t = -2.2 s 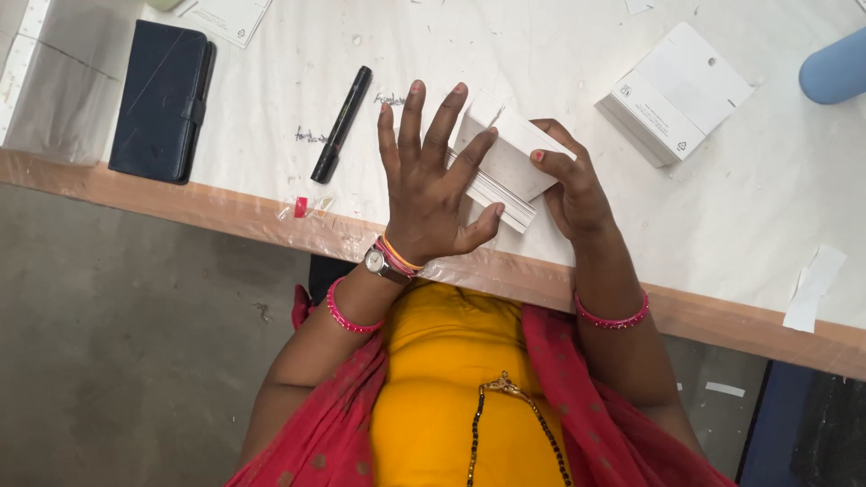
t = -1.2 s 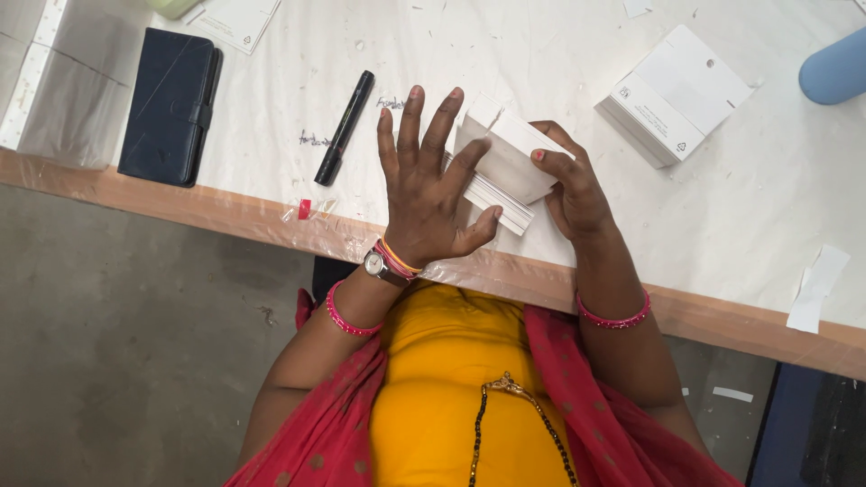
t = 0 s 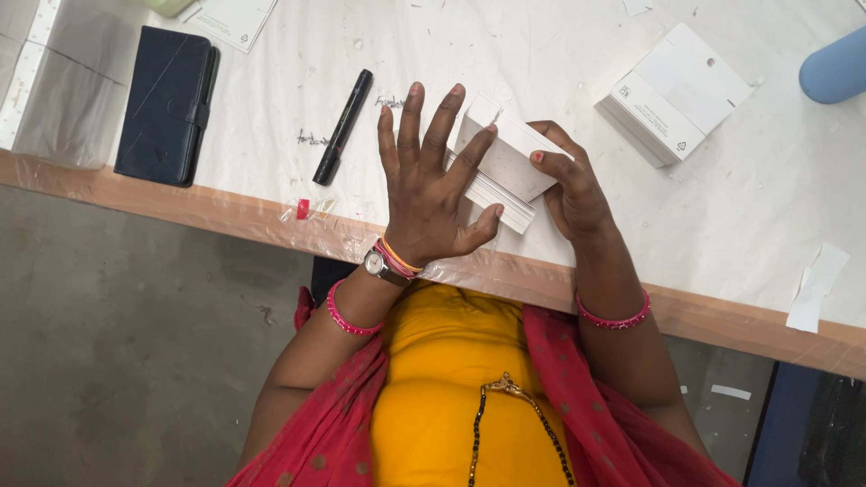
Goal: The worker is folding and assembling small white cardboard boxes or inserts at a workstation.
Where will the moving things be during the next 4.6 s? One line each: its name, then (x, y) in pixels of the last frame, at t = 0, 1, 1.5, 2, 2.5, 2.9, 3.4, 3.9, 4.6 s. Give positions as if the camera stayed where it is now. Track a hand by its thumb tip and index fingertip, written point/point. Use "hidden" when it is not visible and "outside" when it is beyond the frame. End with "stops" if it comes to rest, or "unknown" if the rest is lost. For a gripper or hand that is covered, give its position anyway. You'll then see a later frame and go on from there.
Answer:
stack of white cards: (514, 156) (513, 157) (512, 157) (512, 157) (512, 157) (518, 141) (525, 131) (524, 131) (514, 144)
stack of white dotted cards: (497, 202) (495, 203) (497, 203) (496, 204) (497, 202) (497, 198) (514, 201) (504, 187) (559, 17)
left hand: (504, 200)/(493, 128) (501, 203)/(490, 135) (503, 202)/(492, 132) (499, 202)/(473, 155) (503, 200)/(493, 134) (508, 197)/(469, 167) (486, 195)/(514, 158) (471, 186)/(497, 161) outside
right hand: (540, 156)/(518, 135) (540, 156)/(518, 135) (539, 158)/(517, 135) (541, 156)/(518, 136) (540, 157)/(517, 138) (563, 137)/(551, 120) (527, 155)/(537, 127) (526, 157)/(538, 127) (523, 174)/(528, 143)

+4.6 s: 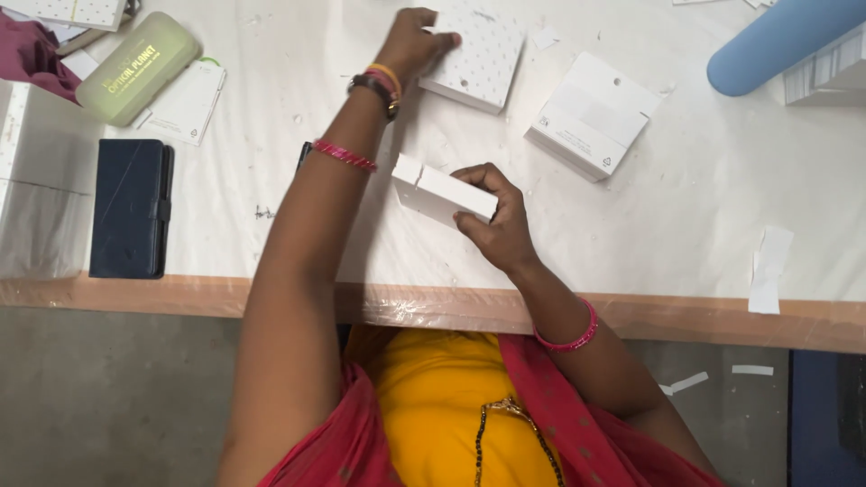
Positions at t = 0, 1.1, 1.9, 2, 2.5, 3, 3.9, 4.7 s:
stack of white cards: (444, 191) (448, 204) (449, 211) stops
stack of white dotted cards: (474, 57) (459, 69) stops
left hand: (456, 32)/(450, 34) (435, 246)/(429, 198) (438, 249)/(426, 196) (439, 250)/(427, 197) (441, 250)/(428, 192) (445, 253)/(426, 193) (443, 248)/(425, 201) (445, 246)/(423, 201)
right hand: (459, 216)/(456, 187) (463, 205)/(454, 187) (468, 202)/(454, 184) stops

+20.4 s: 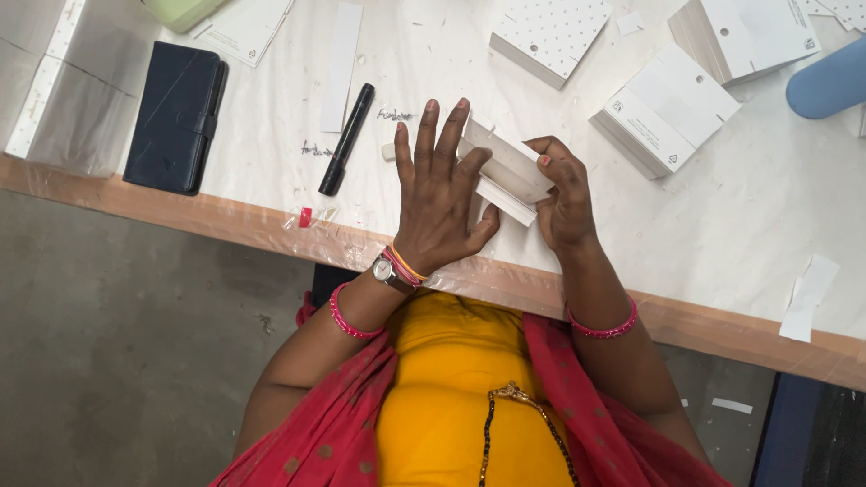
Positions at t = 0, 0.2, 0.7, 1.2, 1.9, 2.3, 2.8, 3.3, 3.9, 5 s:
left hand: (492, 204)/(490, 145) (494, 204)/(495, 135) (493, 207)/(498, 138) (495, 208)/(503, 138) (498, 209)/(502, 138) (498, 208)/(506, 133) (495, 208)/(498, 139) (497, 207)/(506, 134) (496, 207)/(503, 134) (500, 205)/(499, 135)

